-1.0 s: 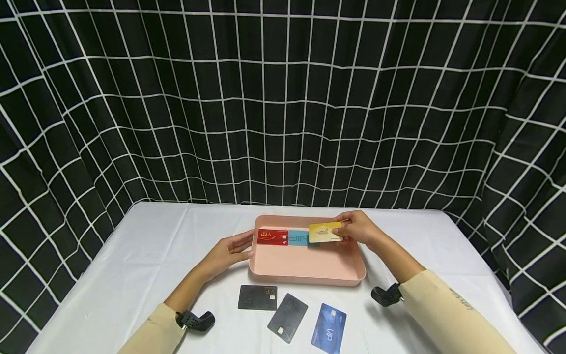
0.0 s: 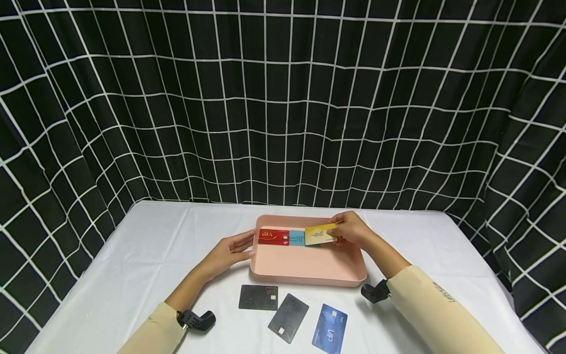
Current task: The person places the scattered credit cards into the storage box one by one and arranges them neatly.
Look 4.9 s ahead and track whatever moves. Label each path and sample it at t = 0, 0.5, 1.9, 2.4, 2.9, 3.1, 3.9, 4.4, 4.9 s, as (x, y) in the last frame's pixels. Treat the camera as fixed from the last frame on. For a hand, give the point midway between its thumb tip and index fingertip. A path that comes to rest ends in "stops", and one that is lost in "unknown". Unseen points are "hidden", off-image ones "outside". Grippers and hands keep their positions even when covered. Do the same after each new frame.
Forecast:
right hand: (335, 224) (334, 225) (342, 230) (339, 224) (336, 225) (336, 224) (334, 234) (336, 243) (344, 258)

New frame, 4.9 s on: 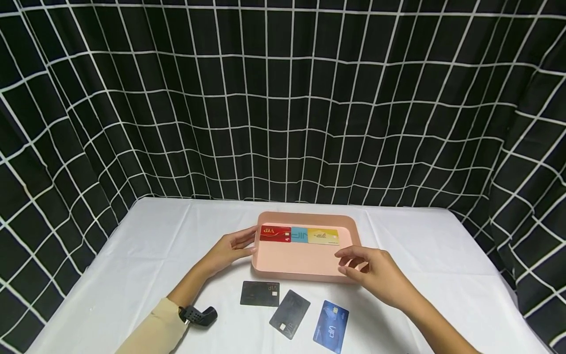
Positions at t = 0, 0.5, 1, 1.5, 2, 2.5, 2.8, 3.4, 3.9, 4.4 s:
right hand: (346, 255) (344, 272) (338, 282) (338, 295) (337, 303) (336, 309) (338, 310) (337, 309) (337, 304) (346, 302)

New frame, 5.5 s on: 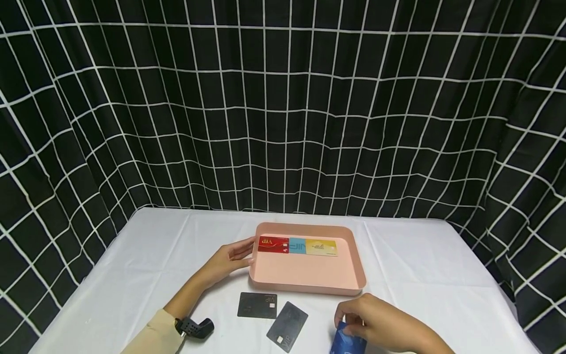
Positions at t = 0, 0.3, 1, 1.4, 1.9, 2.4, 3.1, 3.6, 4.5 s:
dark blue VIP card: (348, 342) (342, 338) (333, 327) (329, 320) (328, 301) (325, 282) (310, 265) (304, 261) (286, 260)
right hand: (347, 315) (345, 309) (345, 294) (343, 291) (346, 275) (342, 263) (330, 249) (325, 247) (308, 246)

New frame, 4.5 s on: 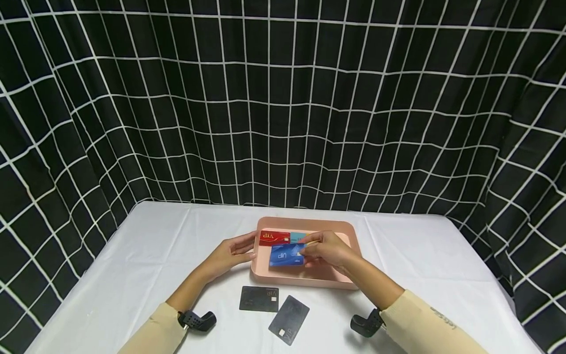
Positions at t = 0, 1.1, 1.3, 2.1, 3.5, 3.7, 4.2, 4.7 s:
dark blue VIP card: (287, 255) (279, 257) (277, 257) stops
right hand: (310, 241) (302, 243) (300, 243) (300, 239) (303, 240) (304, 241) (307, 252) (307, 266)

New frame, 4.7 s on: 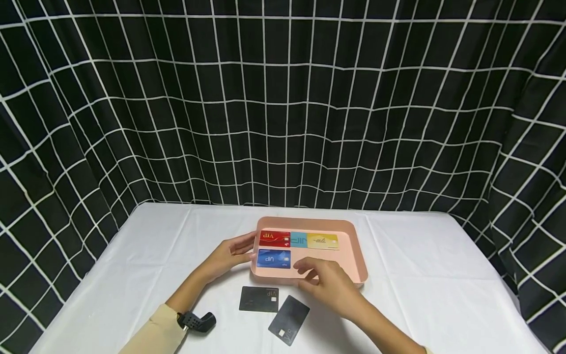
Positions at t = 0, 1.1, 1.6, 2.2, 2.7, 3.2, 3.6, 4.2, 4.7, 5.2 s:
black card: (289, 320) (289, 320) (289, 320) (287, 320) (294, 331) (296, 330) (296, 331) (296, 332) (291, 327) (291, 312)
right hand: (306, 266) (301, 299) (302, 308) (302, 310) (312, 318) (313, 314) (310, 305) (310, 301) (308, 294) (310, 281)

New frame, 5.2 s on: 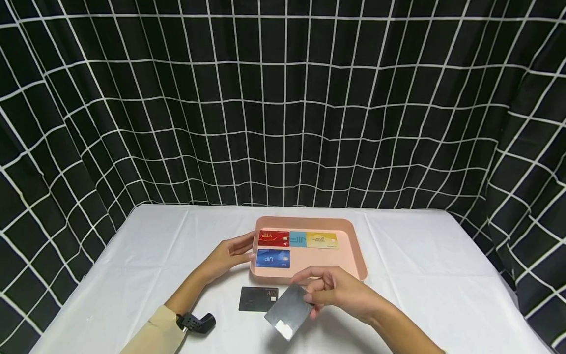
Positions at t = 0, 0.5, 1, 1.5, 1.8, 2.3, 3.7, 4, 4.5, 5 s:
black card: (290, 312) (296, 290) (303, 278) (308, 261) (309, 254) (310, 250) (307, 256) stops
right hand: (309, 280) (318, 268) (323, 259) (328, 245) (329, 241) stops

